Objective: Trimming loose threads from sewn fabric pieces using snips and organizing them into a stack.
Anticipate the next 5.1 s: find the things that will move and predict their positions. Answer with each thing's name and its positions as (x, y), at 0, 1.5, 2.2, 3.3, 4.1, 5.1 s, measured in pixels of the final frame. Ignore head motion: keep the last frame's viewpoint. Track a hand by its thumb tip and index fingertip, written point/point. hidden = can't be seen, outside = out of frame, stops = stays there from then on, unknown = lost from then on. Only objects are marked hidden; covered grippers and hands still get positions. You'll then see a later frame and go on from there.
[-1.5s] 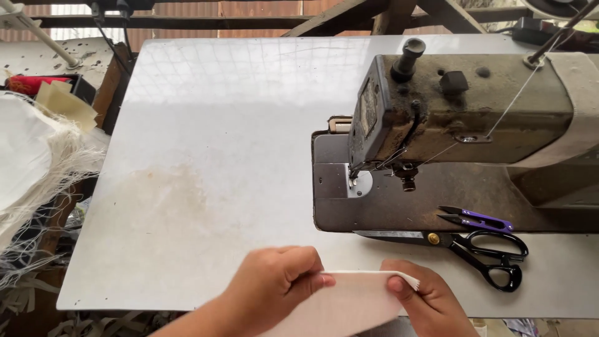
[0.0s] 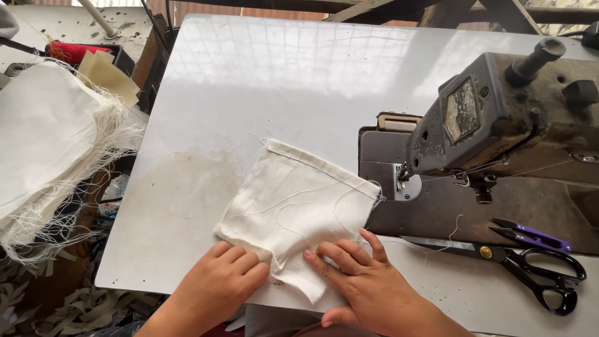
white hemmed fabric square: (298, 213) (285, 222) (292, 223) (294, 233) (298, 238) (301, 239)
purple thread snips: (532, 236) (532, 236) (526, 236) (313, 273) (298, 274) (282, 278)
left hand: (268, 273)/(251, 280) (275, 278)/(271, 281) (274, 282)/(284, 276) (274, 287)/(270, 284) (283, 297)/(275, 275) (279, 303)/(274, 277)
right hand: (316, 326)/(308, 253) (261, 255)/(240, 228) (515, 244)/(521, 230) (310, 281)/(298, 266) (304, 271)/(290, 271) (291, 275)/(281, 276)

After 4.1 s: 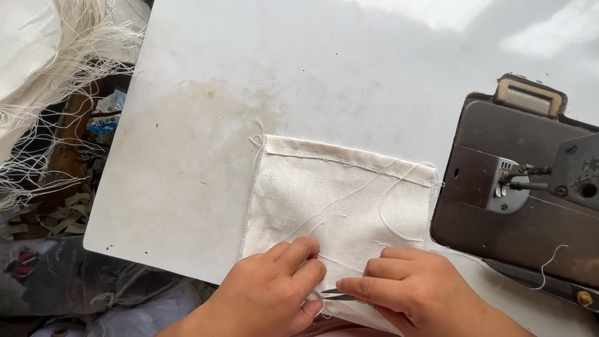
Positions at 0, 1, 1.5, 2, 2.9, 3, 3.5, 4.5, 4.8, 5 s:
white hemmed fabric square: (337, 220) (340, 222) (344, 233) (334, 231) (184, 277) outside (300, 241) (283, 205) (261, 179) (265, 169)
purple thread snips: (351, 296) (324, 298) (413, 254) (402, 250) outside outside outside outside outside outside
left hand: (317, 301)/(312, 276) (310, 305)/(310, 277) (305, 327)/(317, 263) outside/(282, 336) (83, 281)/(83, 302) outside (269, 109)/(375, 80) (290, 181)/(287, 146) (318, 191)/(314, 137) (326, 174)/(312, 119)
right hand: (359, 292)/(339, 285) (342, 295)/(325, 288) (408, 249)/(404, 227) (379, 212)/(366, 197) (574, 306)/(580, 286) (575, 305)/(578, 282) (587, 315)/(586, 287) (574, 306)/(567, 283) (563, 300)/(558, 283) (589, 303)/(589, 294)

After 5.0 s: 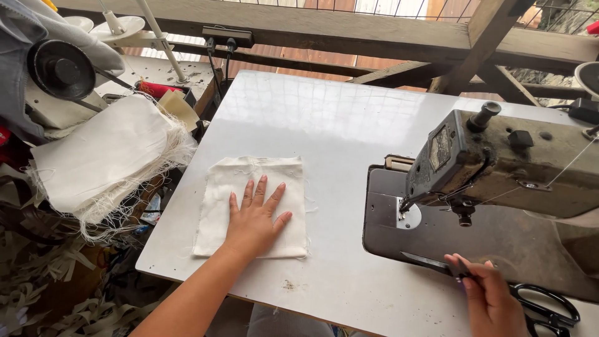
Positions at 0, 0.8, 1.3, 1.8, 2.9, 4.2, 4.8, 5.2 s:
white hemmed fabric square: (253, 208) (256, 193) stops
white fabric piece with frayed edge: (98, 152) (98, 152) (96, 159) (136, 149) (274, 230) (296, 259) (286, 229) (284, 228)
purple thread snips: (461, 270) (506, 246) (497, 242) stops
left hand: (290, 213)/(281, 185) (169, 162)/(157, 149) (127, 117)/(127, 117) (192, 165)/(201, 158) (214, 184)/(206, 196) (226, 243)/(233, 224) (223, 199)/(207, 164) (227, 180)/(225, 175)
right hand: (472, 280)/(467, 272) (489, 257)/(486, 247) (317, 223)/(306, 222) (263, 131)/(259, 123) (310, 205)/(303, 197) (329, 220)/(326, 220) (309, 176)/(309, 176) (310, 175)/(310, 180)

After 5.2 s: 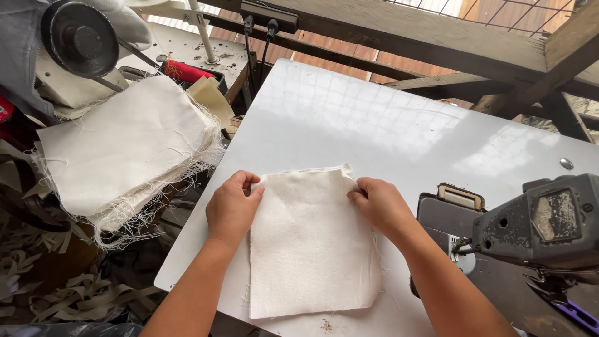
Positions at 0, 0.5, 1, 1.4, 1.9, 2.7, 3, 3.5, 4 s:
white fabric piece with frayed edge: (312, 243) (314, 233) (318, 247) (310, 239) (384, 293) (371, 288) (368, 281) stops
left hand: (260, 189)/(258, 183) (262, 190)/(251, 157) (325, 172)/(336, 161) (297, 165)/(309, 168) (284, 297)/(298, 310) (299, 309)/(293, 312) (298, 306)/(289, 307) (297, 308)/(286, 307) outside
right hand: (355, 196)/(353, 200) (350, 178)/(357, 188) (346, 189)/(347, 184) (355, 280)/(352, 281) outside outside outside outside outside

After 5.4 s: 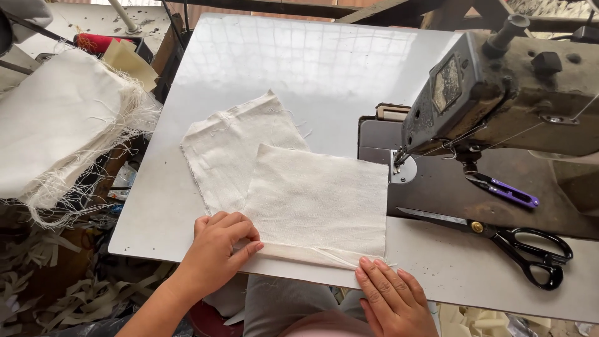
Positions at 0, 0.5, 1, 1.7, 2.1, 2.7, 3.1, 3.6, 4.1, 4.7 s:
white fabric piece with frayed edge: (318, 206) (317, 205) (317, 205) (315, 203) (320, 230) (305, 236) (322, 242) (341, 236) (343, 232) (346, 233)
large black tailor scissors: (490, 231) (490, 231) (490, 231) (490, 231) (490, 231) (490, 231) (509, 231) (555, 224) stops
left hand: (260, 244)/(254, 248) (265, 242)/(247, 245) (292, 272)/(293, 240) (258, 279)/(262, 244) (257, 264)/(258, 264) (348, 170)/(357, 173) (369, 204)/(368, 175) (398, 237)/(397, 187) (400, 228)/(396, 178) (400, 223)/(396, 178)
right hand: (363, 296)/(357, 270) (344, 291)/(349, 265) (296, 288)/(291, 252) (353, 293)/(350, 261) (372, 290)/(377, 292) (387, 269)/(387, 255) (475, 229)/(468, 207) (434, 217)/(430, 190) (399, 201)/(405, 171) (402, 194)/(402, 167)

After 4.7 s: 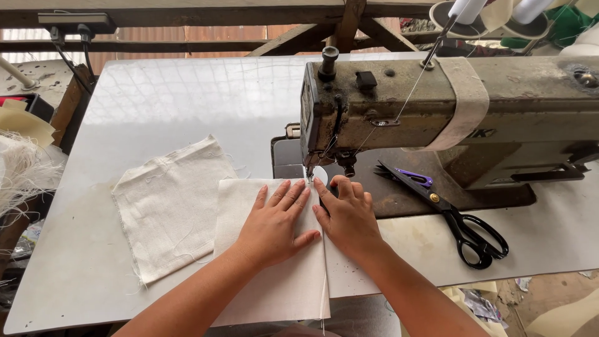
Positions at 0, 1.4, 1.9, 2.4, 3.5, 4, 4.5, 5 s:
white fabric piece with frayed edge: (271, 253) (271, 249) (271, 248) (271, 248) (271, 248) (272, 248) (272, 248) (272, 234)
left hand: (317, 233)/(309, 191) (319, 260)/(312, 210) (320, 267)/(311, 208) (320, 267)/(311, 208) (321, 266)/(310, 207) (321, 267)/(310, 207) (320, 266)/(311, 207) (319, 252)/(308, 194)
right hand: (318, 205)/(314, 180) (314, 284)/(313, 237) (313, 287)/(313, 236) (313, 286)/(313, 236) (313, 288)/(312, 237) (314, 288)/(312, 237) (314, 287)/(312, 236) (314, 274)/(313, 228)

